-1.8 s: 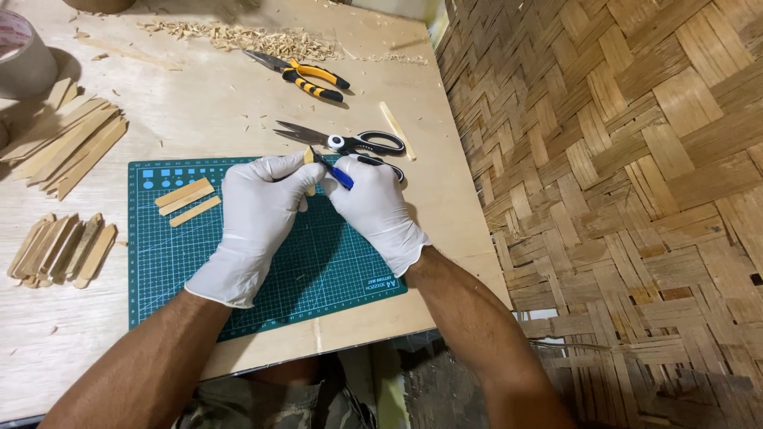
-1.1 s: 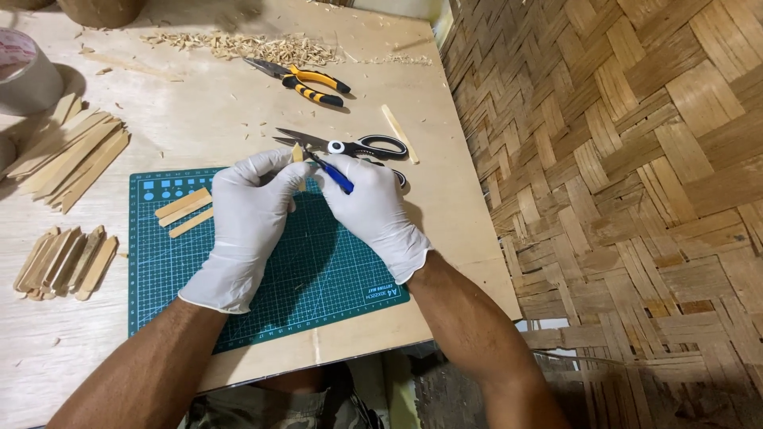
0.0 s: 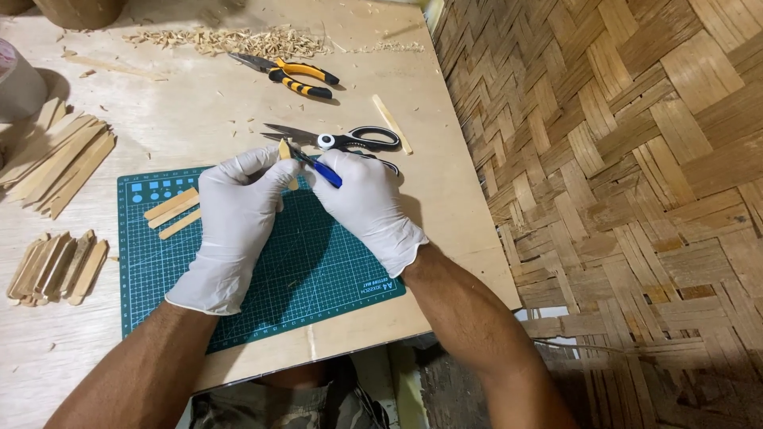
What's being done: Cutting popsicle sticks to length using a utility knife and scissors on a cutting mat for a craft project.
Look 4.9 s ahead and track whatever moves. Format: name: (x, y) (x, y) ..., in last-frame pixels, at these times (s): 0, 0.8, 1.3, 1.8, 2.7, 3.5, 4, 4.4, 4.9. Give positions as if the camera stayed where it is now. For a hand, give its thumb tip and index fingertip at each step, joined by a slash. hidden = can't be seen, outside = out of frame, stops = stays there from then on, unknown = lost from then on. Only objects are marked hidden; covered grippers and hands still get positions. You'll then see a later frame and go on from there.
blue-handled cutters: (320, 169) (329, 144) (354, 140) (341, 143) (334, 154) (333, 162) (326, 168) stops
short popsicle stick: (286, 161) (294, 167) (172, 212) (141, 236) (89, 275) stops
short popsicle stick: (180, 225) (180, 225) (180, 225) (180, 225) (254, 172) (291, 158) stops
left hand: (301, 164)/(289, 147) (312, 167)/(298, 154) (201, 194)/(199, 182) (154, 226)/(150, 212) (258, 183)/(253, 182) (298, 169)/(295, 145) stops
right hand: (308, 169)/(319, 168) (314, 149)/(326, 121) (338, 134)/(343, 121) (325, 141)/(334, 130) (316, 150)/(320, 138) (314, 159)/(316, 145) (306, 165)/(306, 151) (306, 168)/(306, 155) (307, 170)/(311, 166)

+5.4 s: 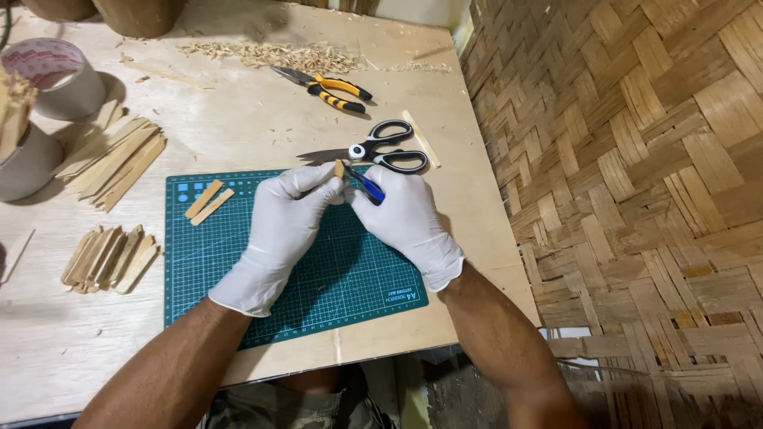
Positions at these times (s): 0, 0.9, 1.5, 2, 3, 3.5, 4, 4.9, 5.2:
left hand: (350, 188)/(344, 167) (346, 179)/(339, 165) (345, 180)/(333, 161) (343, 180)/(332, 158) stops
right hand: (350, 189)/(360, 186) (353, 175)/(359, 175) (346, 178)/(350, 170) (339, 182)/(342, 173) (346, 184)/(349, 174) (344, 185)/(348, 176) (345, 184)/(349, 174) (350, 189)/(352, 181) (347, 190)/(354, 187)

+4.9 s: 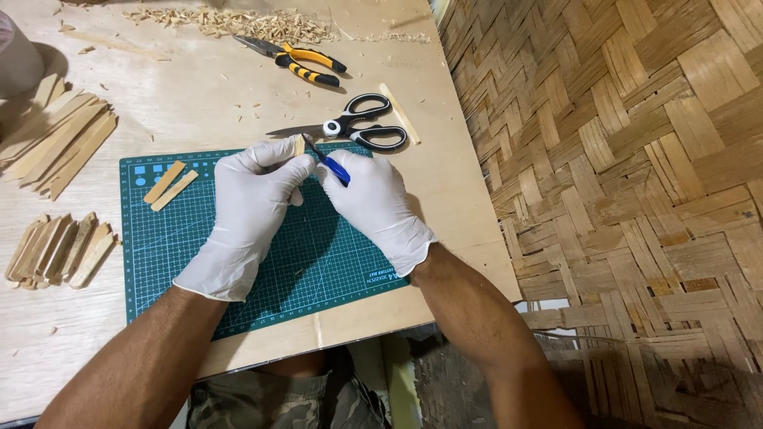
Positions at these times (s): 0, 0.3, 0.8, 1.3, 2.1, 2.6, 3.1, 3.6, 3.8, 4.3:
blue-handled cutters: (331, 164) (336, 165) (337, 154) (336, 149) (364, 121) (355, 118) (353, 119) (350, 127) (346, 140) (336, 155)
short popsicle stick: (299, 149) (306, 148) (308, 140) (305, 138) (239, 162) hidden hidden hidden hidden hidden
short popsicle stick: (175, 191) (175, 191) (175, 191) (175, 191) (175, 191) (175, 191) (227, 155) (281, 116) (280, 126) (301, 144)
left hand: (320, 160)/(304, 138) (323, 163)/(300, 133) (313, 150)/(307, 143) (308, 146)/(303, 141) (235, 175)/(242, 164) (148, 205)/(145, 198) (186, 191)/(182, 179) (281, 134)/(277, 106) (283, 137)/(285, 125) (307, 149)/(306, 129)
right hand: (324, 169)/(326, 159) (321, 169)/(328, 166) (329, 156)/(330, 147) (327, 146)/(332, 148) (353, 119)/(358, 109) (349, 120)/(351, 105) (346, 119)/(347, 102) (338, 126)/(341, 107) (331, 138)/(336, 125) (318, 153)/(323, 144)

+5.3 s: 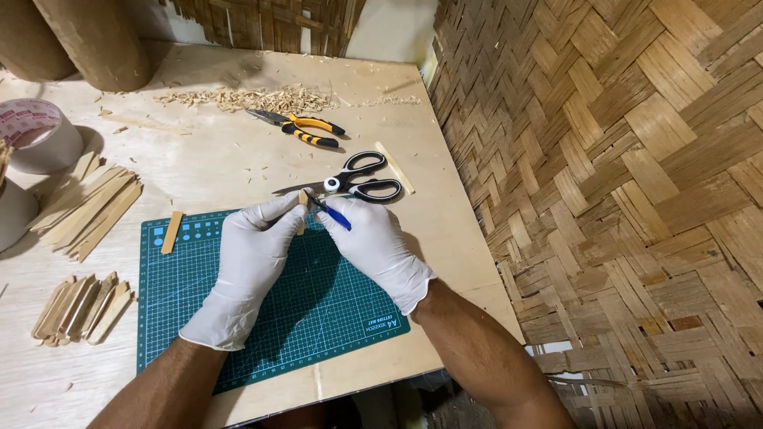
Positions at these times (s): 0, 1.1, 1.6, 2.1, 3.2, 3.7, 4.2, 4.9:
right hand: (318, 211)/(322, 206) (322, 225)/(329, 221) (323, 218)/(331, 217) (320, 199)/(330, 197) (315, 215)/(319, 205) (314, 215)/(320, 206) (320, 221)/(326, 212) (315, 214)/(331, 213)

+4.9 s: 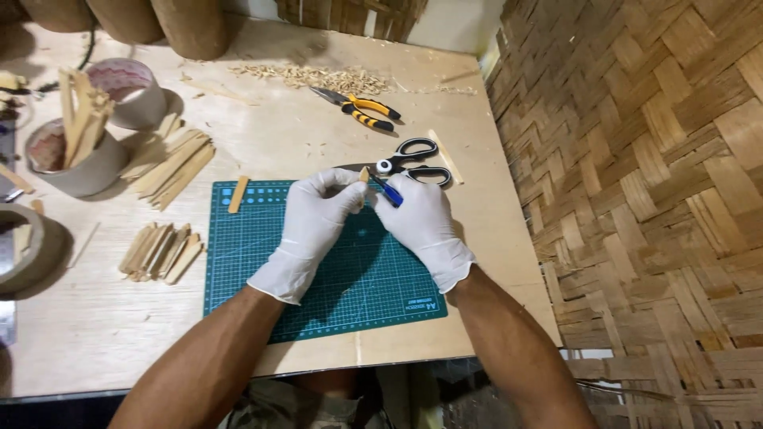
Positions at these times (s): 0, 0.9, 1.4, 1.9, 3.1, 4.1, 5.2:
blue-handled cutters: (386, 189) (397, 173) (394, 170) (394, 167) (394, 178) (388, 188) (386, 189)
short popsicle stick: (364, 179) (351, 175) (305, 190) hidden hidden hidden hidden
short orange-tinted popsicle stick: (238, 194) (238, 194) (238, 194) (238, 194) (356, 173) stops
left hand: (372, 187)/(365, 181) (356, 177)/(352, 171) (299, 193)/(305, 186) (213, 208)/(211, 203) (363, 184)/(364, 168) stops
right hand: (371, 193)/(387, 194) (381, 167)/(393, 167) (389, 169)/(391, 162) (389, 166)/(395, 161) (380, 176)/(384, 164) (375, 182)/(374, 174) (372, 184)/(375, 179)

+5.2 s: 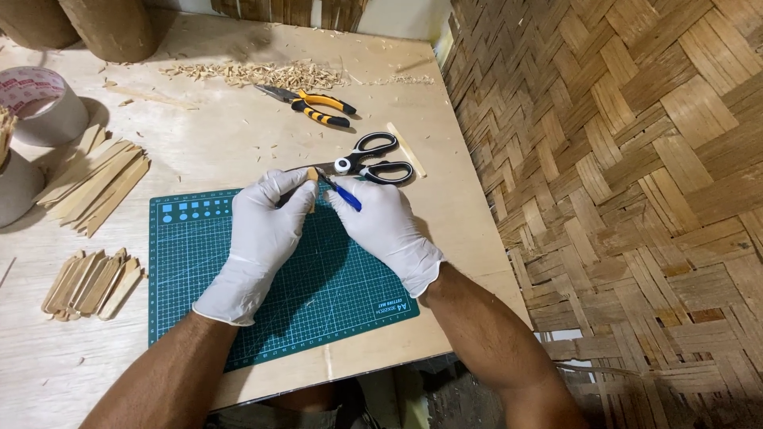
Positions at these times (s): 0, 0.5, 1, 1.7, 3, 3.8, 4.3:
right hand: (327, 190)/(330, 183) (328, 192)/(333, 184) (332, 193)/(342, 193) (330, 190)/(343, 192) (326, 184)/(334, 182) stops

